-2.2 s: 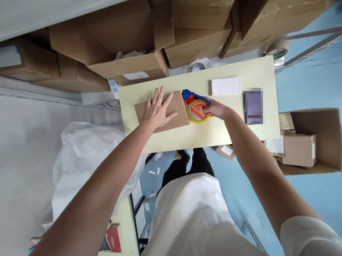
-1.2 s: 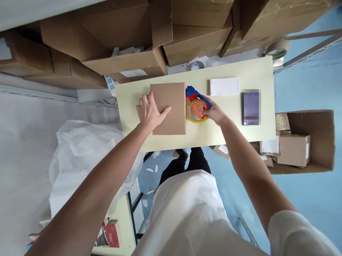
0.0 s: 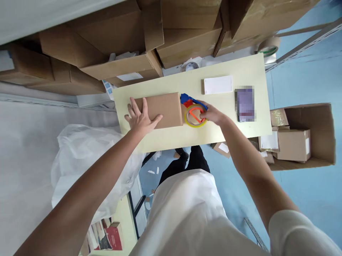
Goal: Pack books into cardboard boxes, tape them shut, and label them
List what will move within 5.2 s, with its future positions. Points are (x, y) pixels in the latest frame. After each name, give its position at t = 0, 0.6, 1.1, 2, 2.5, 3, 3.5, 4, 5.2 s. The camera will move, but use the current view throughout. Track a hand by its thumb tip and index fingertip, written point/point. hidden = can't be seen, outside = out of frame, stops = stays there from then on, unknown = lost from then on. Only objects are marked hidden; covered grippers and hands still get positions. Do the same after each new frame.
small brown cardboard box: (158, 111) (155, 112) (153, 114) (161, 115) (161, 112) (162, 117) (172, 121) (170, 118) (171, 118)
orange and blue tape dispenser with yellow tape: (194, 112) (202, 137) (200, 141) hidden outside stops
left hand: (163, 115)/(146, 94) (173, 116)/(164, 93) (172, 115)/(164, 93) (149, 126)/(138, 115) (150, 128)/(133, 117) (147, 134)/(144, 123) (150, 125)/(154, 127) (149, 119)/(140, 108) (209, 85)/(202, 88)
right hand: (199, 119)/(195, 104) (207, 139)/(199, 121) (207, 143)/(196, 130) unknown

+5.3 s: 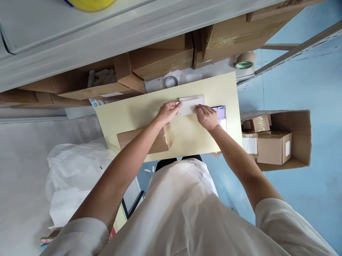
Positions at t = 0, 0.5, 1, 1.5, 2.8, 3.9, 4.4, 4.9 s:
white adhesive label: (191, 106) (173, 105) (171, 111) (173, 109) (139, 192) (104, 224) (121, 202) (161, 165)
left hand: (180, 106)/(177, 105) (163, 100)/(165, 91) (179, 104)/(179, 109) (176, 98)/(176, 102) (124, 198)/(130, 184) (119, 236)/(126, 230) (115, 215)/(120, 211) (67, 111)/(74, 112)
right hand: (197, 111)/(192, 112) (185, 106)/(182, 104) (182, 109)/(183, 112) (189, 113)/(186, 107) (148, 204)/(151, 196) (115, 247)/(116, 239) (134, 220)/(140, 210) (171, 190)/(177, 182)

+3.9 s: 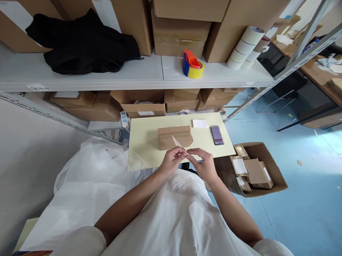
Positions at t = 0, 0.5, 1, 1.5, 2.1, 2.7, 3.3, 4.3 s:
white adhesive label: (179, 144) (186, 137) (198, 132) (200, 138) (191, 137) (194, 145) (184, 145) (175, 136)
left hand: (187, 153)/(187, 157) (182, 145)/(181, 147) (142, 107)/(144, 109) (145, 96)/(144, 94) (189, 147)/(192, 147) (183, 147)/(182, 149) (172, 146)/(172, 149) (165, 136)/(159, 131)
right hand: (187, 157)/(185, 155) (194, 146)/(193, 148) (208, 140)/(208, 142) (205, 144)/(204, 147) (196, 143)/(193, 142) (207, 140)/(206, 144) (195, 140)/(195, 144) (185, 133)/(185, 136)

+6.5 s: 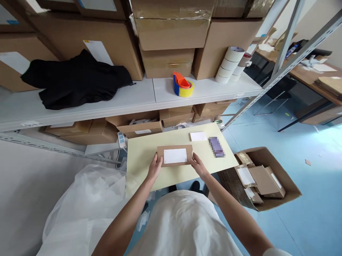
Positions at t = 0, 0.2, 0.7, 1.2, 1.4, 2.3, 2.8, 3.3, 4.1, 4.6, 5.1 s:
small brown cardboard box: (175, 155) (181, 157) (237, 174) (274, 167) (265, 156) stops
white adhesive label: (175, 156) (187, 156) (267, 170) (310, 160) hidden hidden hidden hidden hidden hidden hidden
left hand: (161, 157)/(157, 152) (172, 155)/(167, 149) (254, 160)/(244, 150) (281, 158)/(276, 149) (261, 164)/(259, 159) (141, 250)/(139, 239) outside outside outside unknown
right hand: (192, 159)/(192, 152) (208, 165)/(206, 157) (284, 189)/(288, 186) (304, 180)/(318, 180) (287, 180)/(290, 176) (172, 210)/(166, 206) (133, 255)/outside outside outside outside outside

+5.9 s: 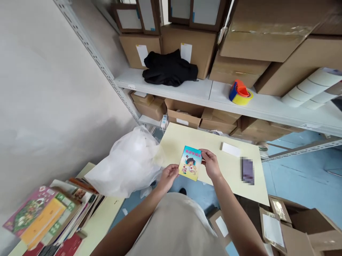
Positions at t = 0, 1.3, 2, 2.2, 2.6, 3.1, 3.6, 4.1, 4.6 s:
small blue and yellow children's book: (190, 163) (202, 148) (208, 145) (209, 146) (207, 148) (207, 149) (197, 149) (191, 147) (175, 133)
left hand: (178, 169)/(178, 168) (196, 153)/(196, 152) (198, 148)/(198, 149) (199, 152)/(198, 151) (195, 152)/(193, 151) (194, 150)/(194, 147) (189, 154)/(190, 154) (184, 151)/(183, 150) (174, 137)/(171, 137)
right hand: (201, 151)/(198, 152) (209, 140)/(208, 137) (221, 136)/(218, 135) (221, 137)/(218, 137) (220, 143)/(218, 136) (212, 141)/(208, 140) (210, 149)/(208, 144) (198, 153)/(198, 152) (179, 139)/(179, 137)

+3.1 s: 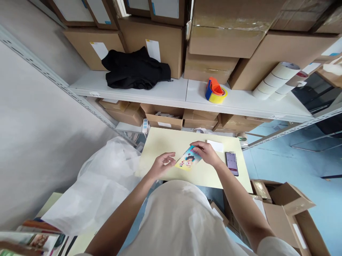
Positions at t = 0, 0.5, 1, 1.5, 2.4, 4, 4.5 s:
orange and blue tape dispenser with yellow tape: (216, 91) (216, 91) (216, 91) (216, 91) (216, 91) (221, 92) (214, 165)
small blue and yellow children's book: (189, 158) (180, 159) (173, 156) (157, 139) (157, 135) stops
left hand: (176, 161)/(176, 156) (171, 166)/(173, 164) (166, 163)/(167, 160) (157, 144)/(155, 144) (155, 146)/(153, 142) (218, 99)/(212, 92) (214, 170)/(208, 161)
right hand: (193, 148)/(189, 147) (192, 157)/(190, 150) (181, 163)/(181, 159) (163, 145)/(162, 143) (171, 156)/(175, 153) (228, 106)/(229, 98) (218, 170)/(222, 163)

